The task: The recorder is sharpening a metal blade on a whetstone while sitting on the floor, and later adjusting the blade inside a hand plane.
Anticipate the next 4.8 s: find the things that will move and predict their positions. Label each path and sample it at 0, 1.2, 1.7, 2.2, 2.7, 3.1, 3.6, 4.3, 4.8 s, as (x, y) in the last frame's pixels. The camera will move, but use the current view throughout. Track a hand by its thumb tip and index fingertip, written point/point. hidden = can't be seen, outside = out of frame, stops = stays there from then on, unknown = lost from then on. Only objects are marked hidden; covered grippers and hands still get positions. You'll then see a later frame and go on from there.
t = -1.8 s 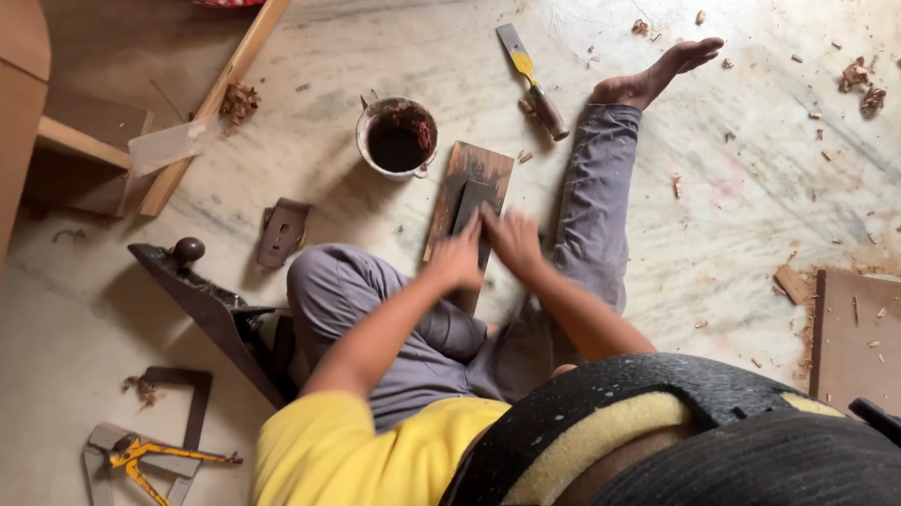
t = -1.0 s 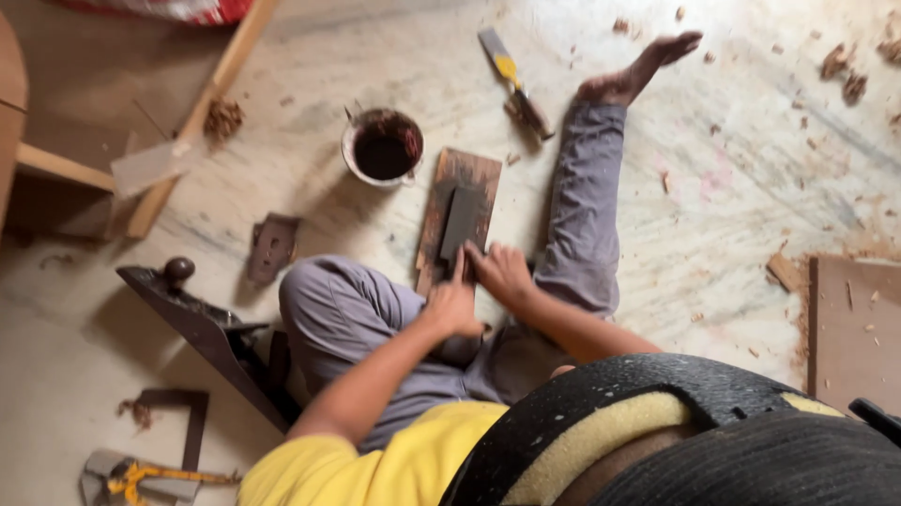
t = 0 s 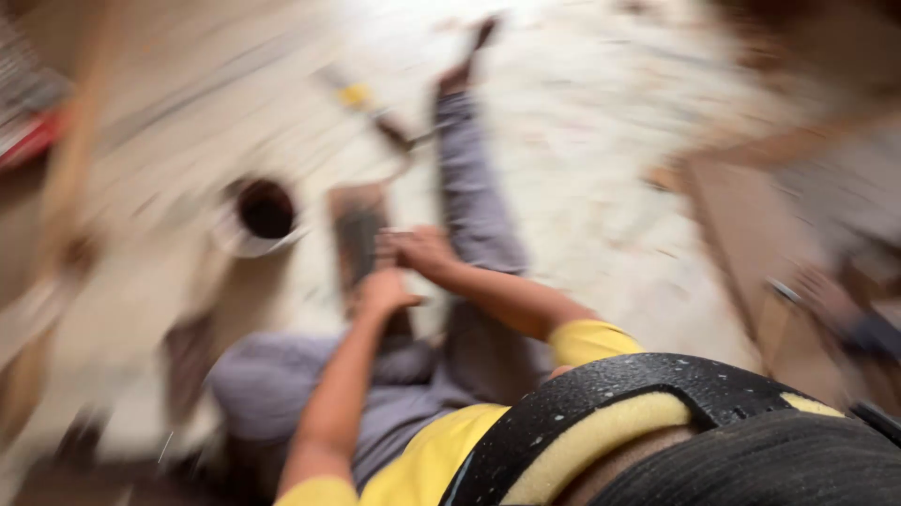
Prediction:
dark metal plane blade: (408, 259) (432, 271) (430, 251) (424, 231) (418, 249) (409, 243) (417, 226) (403, 246) (405, 256)
right hand: (397, 250)/(393, 246) (403, 266)/(402, 251) (401, 260)/(400, 244) (400, 235)/(402, 227) (394, 250)/(394, 237) (387, 245)/(382, 228) (393, 236)/(390, 220) (380, 245)/(373, 223) (383, 249)/(379, 233)

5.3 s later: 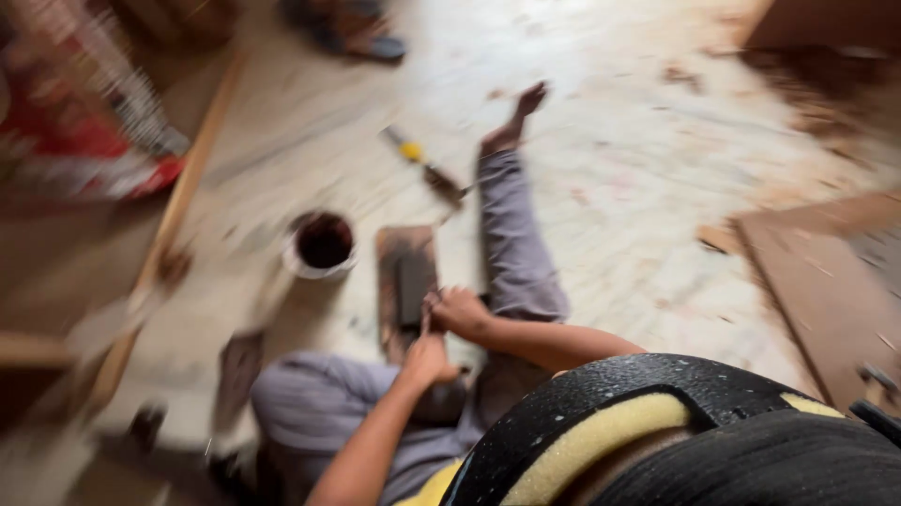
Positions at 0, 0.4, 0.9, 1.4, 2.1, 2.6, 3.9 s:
dark metal plane blade: (456, 312) (456, 318) (463, 325) (452, 324) (447, 282) (454, 299) (433, 274)
left hand: (453, 361)/(431, 317) (455, 369)/(425, 328) (467, 375)/(434, 336) (452, 377)/(422, 336) (453, 341)/(424, 311) (464, 356)/(432, 320) (438, 320)/(405, 269)
right hand: (431, 298)/(431, 297) (435, 309)/(424, 289) (445, 315)/(432, 296) (432, 320)/(418, 300) (431, 286)/(422, 272) (438, 299)/(431, 284) (415, 270)/(413, 254)

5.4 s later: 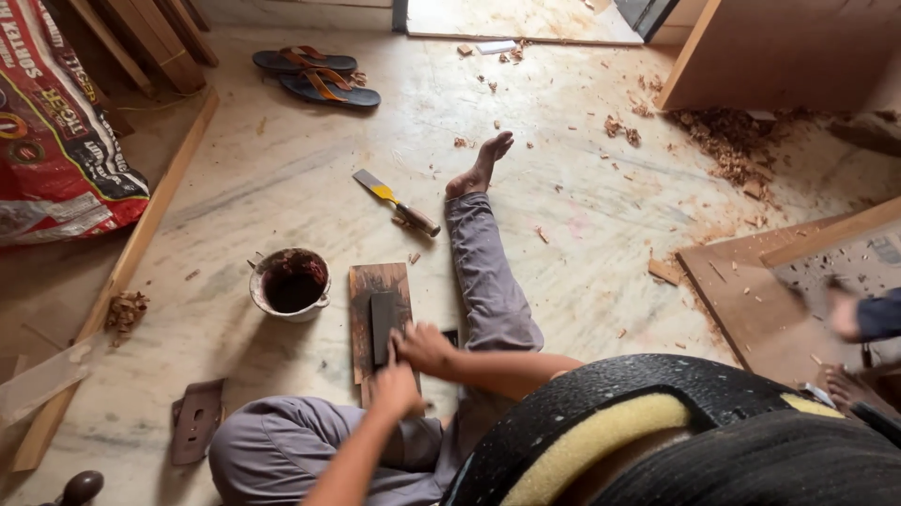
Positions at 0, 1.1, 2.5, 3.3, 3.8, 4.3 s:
dark metal plane blade: (424, 347) (418, 331) (420, 322) (428, 338) (413, 349) (403, 338)
left hand: (425, 398)/(396, 359) (424, 382)/(391, 347) (429, 370)/(391, 324) (425, 392)/(400, 354) (419, 411)/(383, 345) (401, 396)/(367, 329)
right hand: (405, 346)/(394, 318) (398, 334)/(391, 313) (399, 322)/(395, 303) (404, 333)/(397, 311) (390, 353)/(386, 331) (382, 345)/(378, 325)

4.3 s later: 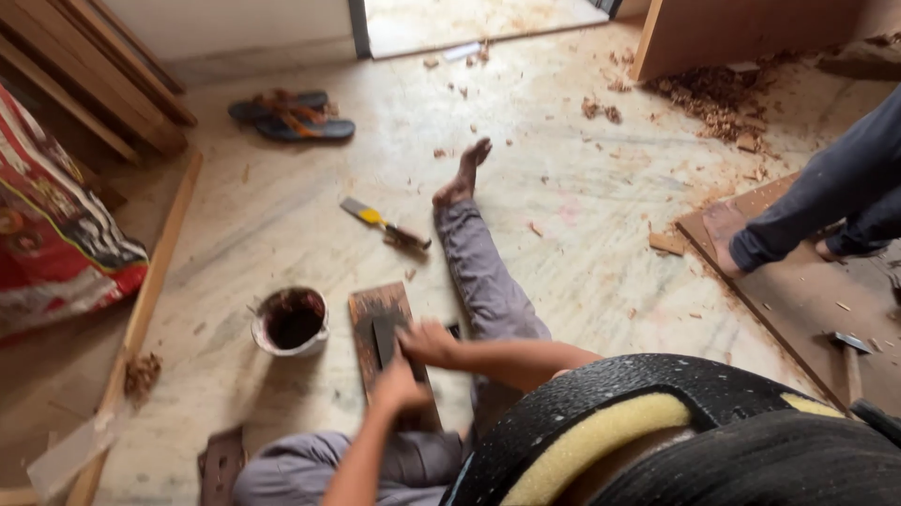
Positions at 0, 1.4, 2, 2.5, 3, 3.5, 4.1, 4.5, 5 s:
dark metal plane blade: (427, 344) (419, 342) (425, 341) (429, 357) (442, 366) (437, 379) (422, 348) (435, 364) (425, 361)
left hand: (434, 400)/(391, 342) (423, 396)/(402, 381) (435, 388)/(409, 375) (443, 408)/(410, 385) (440, 409)/(422, 386) (438, 433)/(407, 392) (430, 401)/(401, 376) (444, 418)/(414, 388) (438, 420)/(405, 394)
right hand: (409, 356)/(402, 337) (401, 352)/(391, 331) (408, 350)/(396, 331) (414, 359)/(399, 338) (422, 362)/(409, 342) (419, 378)/(403, 356) (404, 352)/(392, 334) (417, 366)/(404, 347) (406, 372)/(395, 348)

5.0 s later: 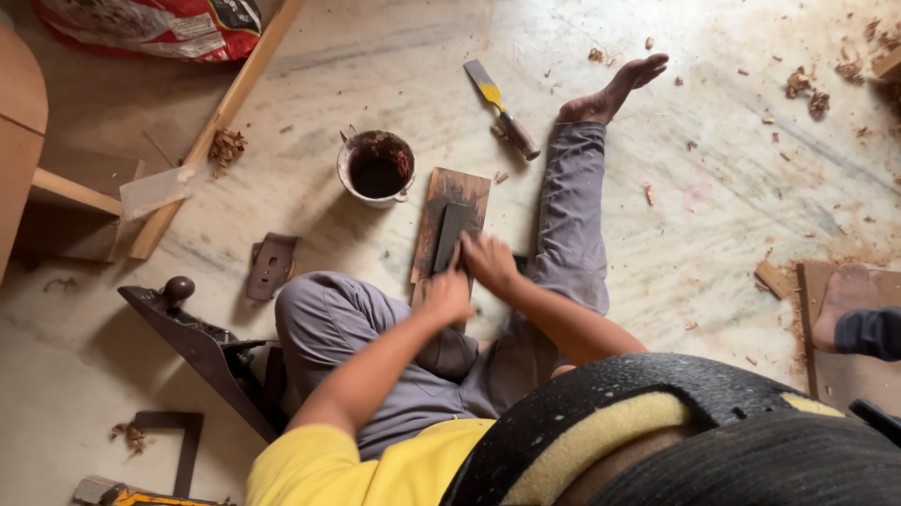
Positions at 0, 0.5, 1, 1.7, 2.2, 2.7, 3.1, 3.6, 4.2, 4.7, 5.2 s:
dark metal plane blade: (489, 260) (482, 245) (496, 235) (492, 276) (482, 275) (488, 277) (478, 260) (487, 256) (504, 236) (507, 227) (496, 228)
left hand: (477, 318)/(456, 279) (464, 301)/(449, 275) (481, 289)/(464, 256) (479, 327)/(460, 284) (475, 332)/(454, 287) (480, 335)/(457, 271) (468, 315)/(448, 261) (462, 289)/(456, 272) (491, 294)/(471, 253) (503, 294)/(479, 234) (489, 283)/(468, 236)
right hand: (466, 261)/(466, 233) (462, 245)/(460, 219) (474, 230)/(474, 215) (472, 265)/(470, 240) (464, 266)/(458, 242) (464, 266)/(463, 236) (456, 248)/(457, 232) (467, 251)/(465, 225) (476, 237)/(478, 219) (483, 226)/(484, 205) (474, 225)/(476, 204)

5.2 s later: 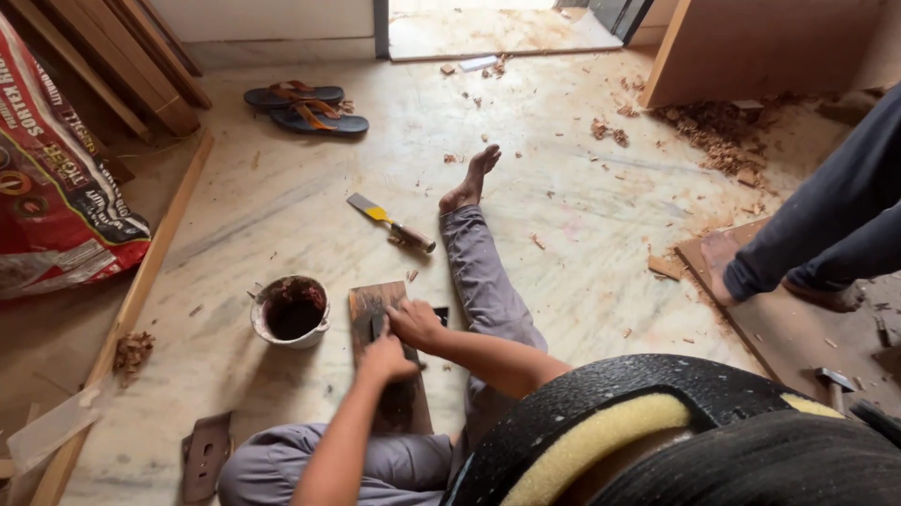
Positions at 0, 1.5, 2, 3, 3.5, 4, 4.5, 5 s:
dark metal plane blade: (415, 323) (405, 323) (406, 345) (412, 377) (415, 375) (410, 373) (412, 378) (405, 362)
left hand: (426, 374)/(394, 341) (420, 375)/(380, 342) (417, 385)/(381, 351) (425, 427)/(392, 404) (419, 425)/(386, 384) (414, 425)/(383, 383) (421, 418)/(389, 390) (414, 413)/(375, 375)
right hand: (397, 328)/(392, 311) (389, 331)/(381, 312) (390, 343)/(383, 324) (393, 377)/(375, 354) (395, 364)/(381, 347) (390, 370)/(377, 347) (393, 372)/(381, 351) (383, 363)/(373, 343)

